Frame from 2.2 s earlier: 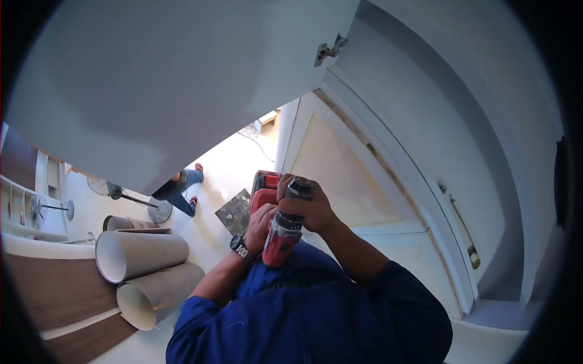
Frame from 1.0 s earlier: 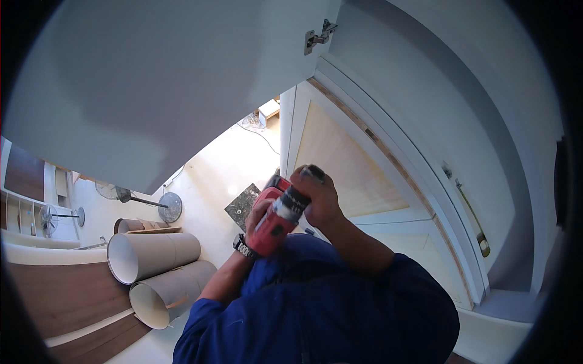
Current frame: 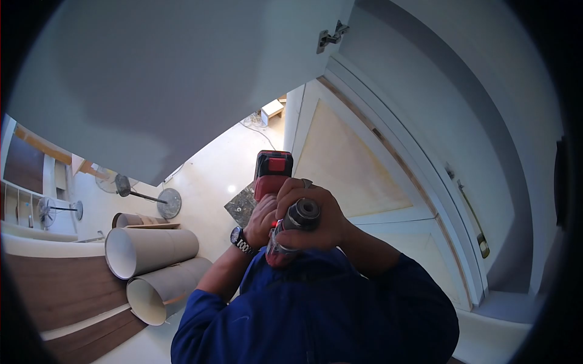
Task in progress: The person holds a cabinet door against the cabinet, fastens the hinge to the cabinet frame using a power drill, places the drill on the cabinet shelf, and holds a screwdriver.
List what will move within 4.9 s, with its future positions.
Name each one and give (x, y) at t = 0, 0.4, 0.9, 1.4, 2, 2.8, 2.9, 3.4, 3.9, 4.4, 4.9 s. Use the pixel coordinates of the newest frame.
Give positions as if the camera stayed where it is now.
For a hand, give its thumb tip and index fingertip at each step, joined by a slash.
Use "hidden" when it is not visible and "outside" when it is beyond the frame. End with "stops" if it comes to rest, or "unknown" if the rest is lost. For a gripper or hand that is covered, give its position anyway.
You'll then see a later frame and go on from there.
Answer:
red cordless drill: (283, 218) (285, 222) (281, 221) (287, 223) (290, 221) (292, 220) (293, 220) (287, 213) (296, 222) (295, 222) (285, 219)
metal screwdriver bit: hidden hidden hidden (337, 146) (336, 167) (333, 164) (334, 164) (346, 147) (346, 159) (346, 162) (355, 152)
left hand: (291, 223)/(290, 209) (292, 223)/(293, 210) (291, 221)/(293, 207) (293, 218)/(294, 201) (293, 211)/(296, 199) (296, 209)/(298, 197) (295, 208)/(297, 197) (294, 212)/(286, 188) (295, 210)/(297, 195) (296, 207)/(298, 189) (278, 197)/(294, 194)
right hand: (283, 241)/(280, 219) (283, 247)/(281, 225) (278, 244)/(277, 224) (336, 153)/(327, 120) (332, 169)/(324, 134) (345, 162)/(318, 171) (344, 163)/(319, 172) (357, 142)/(331, 150) (357, 160)/(325, 172) (355, 162)/(327, 174) (360, 152)/(334, 163)

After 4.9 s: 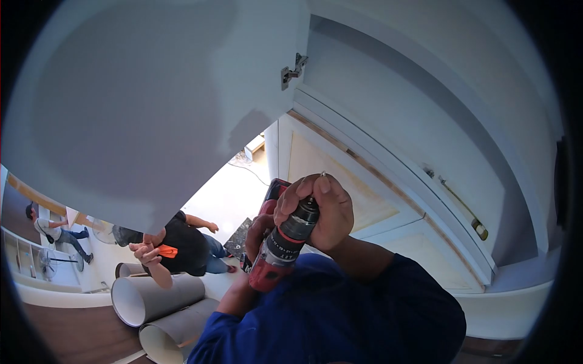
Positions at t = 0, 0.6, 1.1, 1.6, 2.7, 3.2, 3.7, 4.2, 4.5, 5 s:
red cordless drill: (277, 248) (283, 252) (283, 250) (285, 243) (279, 236) (280, 237) (280, 235) (273, 228) (289, 217) (306, 214)
metal screwdriver bit: (321, 180) (311, 185) (310, 183) (303, 173) (291, 181) (290, 181) (291, 179) (288, 168) (310, 148) (332, 144)
left hand: (267, 229)/(281, 224) (290, 234)/(294, 227) (292, 236)/(293, 231) (297, 237)/(295, 232) (293, 244)/(286, 238) (292, 245)/(288, 239) (293, 244)/(288, 237) (288, 238)/(283, 230) (306, 229)/(301, 221) (316, 230)/(313, 221)
right hand: (325, 179)/(304, 193) (315, 186)/(297, 202) (314, 187)/(296, 200) (276, 218)/(275, 199) (276, 204)/(276, 202) (275, 203)/(274, 200) (277, 190)/(279, 196) (295, 181)/(282, 180) (318, 253)/(316, 199) (316, 262)/(331, 199)

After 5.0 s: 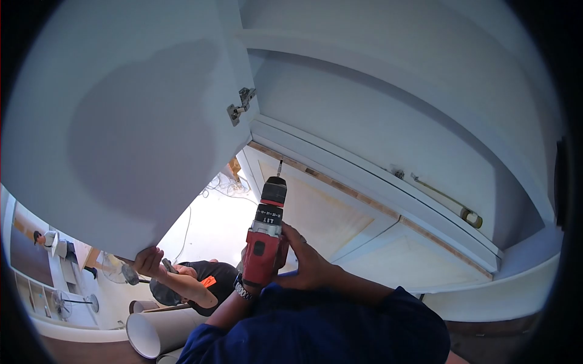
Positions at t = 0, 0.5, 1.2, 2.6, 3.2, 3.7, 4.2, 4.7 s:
red cordless drill: (265, 237) (299, 205) (390, 232) (430, 225) (417, 219) (350, 175) (308, 147) (301, 137)
metal screwdriver bit: (280, 168) (282, 138) (352, 164) (418, 167) (398, 151) (308, 115) (264, 97) (262, 93)
white hinged cabinet door: (123, 120) (123, 120) (123, 120) (123, 120) (123, 120) (123, 120) (114, 116) (101, 105)
left hand: (283, 249)/(280, 241) (316, 250)/(305, 210) (331, 212)/(330, 212) (385, 168)/(382, 166) (360, 147)/(363, 147) (274, 155)/(275, 150) (196, 188)/(193, 180) (191, 198)/(193, 191)
right hand: (275, 279)/(278, 221) (296, 267)/(304, 196) (388, 254)/(378, 229) (433, 242)/(423, 223) (416, 232)/(409, 212) (346, 181)/(343, 167) (304, 146)/(301, 138) (299, 136)/(295, 130)

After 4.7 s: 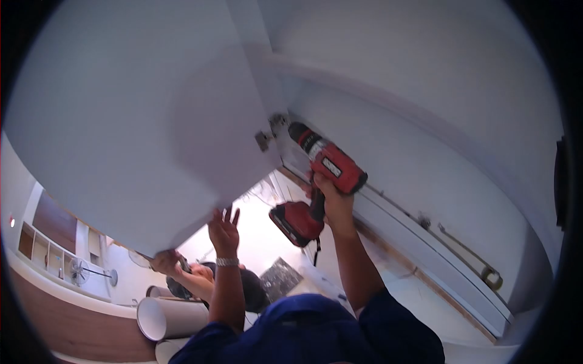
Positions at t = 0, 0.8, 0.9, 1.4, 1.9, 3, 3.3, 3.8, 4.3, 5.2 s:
red cordless drill: (322, 175) (321, 166) (322, 166) (319, 165) (318, 161) stops
white hinged cabinet door: (141, 111) (141, 107) (142, 108) (143, 113) (148, 116) (155, 117) (156, 117) (156, 116) (157, 116) (165, 125)
left hand: (213, 215)/(217, 208) (216, 204)/(216, 197) (216, 204)/(216, 197) (218, 205)/(217, 198) (250, 188)/(251, 182) (262, 173)/(260, 169) stops
right hand: (319, 174)/(317, 167) (318, 166)/(315, 161) (317, 166)/(315, 161) (315, 167)/(313, 161) (314, 161)/(312, 157) (313, 159)/(312, 154) (313, 160)/(312, 154) (313, 159)/(312, 154) (312, 160)/(312, 156) (308, 161)/(310, 155)

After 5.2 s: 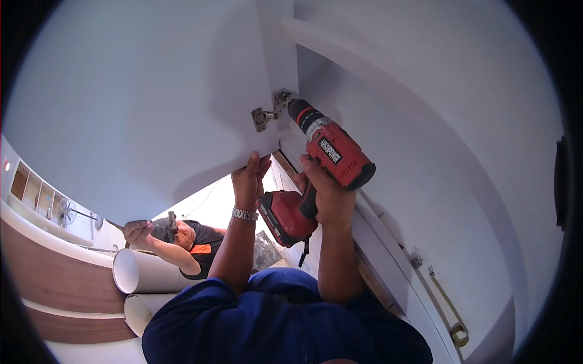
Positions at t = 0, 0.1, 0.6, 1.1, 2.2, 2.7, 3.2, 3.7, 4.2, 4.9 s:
metal screwdriver bit: (286, 102) (287, 102) (289, 103) (287, 110) (290, 106) (287, 108) (286, 108) (279, 119) (282, 110) (289, 101)
white hinged cabinet door: (148, 86) (148, 87) (145, 83) (146, 107) (140, 97) (143, 100) (143, 104) (152, 123) (140, 103) (122, 59)

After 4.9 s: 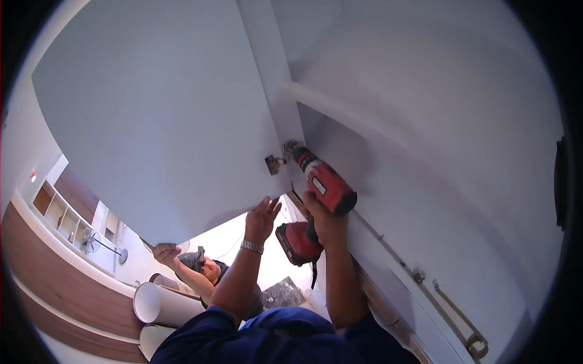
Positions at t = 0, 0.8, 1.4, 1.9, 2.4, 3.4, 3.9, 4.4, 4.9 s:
red cordless drill: (314, 193) (339, 287) (377, 295) (347, 250) (340, 245) (328, 91) outside outside outside
metal screwdriver bit: (292, 147) (283, 214) (338, 200) (292, 160) (277, 155) (229, 1) outside outside outside
white hinged cabinet door: (159, 109) (180, 128) (180, 128) (180, 128) (180, 128) (180, 128) (168, 109) (154, 110) (155, 112)
small metal screw: hidden hidden hidden (280, 152) (267, 145) (243, 4) hidden hidden hidden
left hand: (266, 200)/(266, 195) (366, 227)/(364, 223) (383, 225)/(381, 220) (269, 148)/(280, 149) (256, 141)/(267, 142) (236, 6)/(251, 7) outside outside outside
right hand: (307, 198)/(310, 192) (323, 307)/(327, 289) (347, 314)/(367, 286) (328, 268)/(339, 248) (319, 265)/(330, 245) (304, 108)/(309, 79) outside outside outside

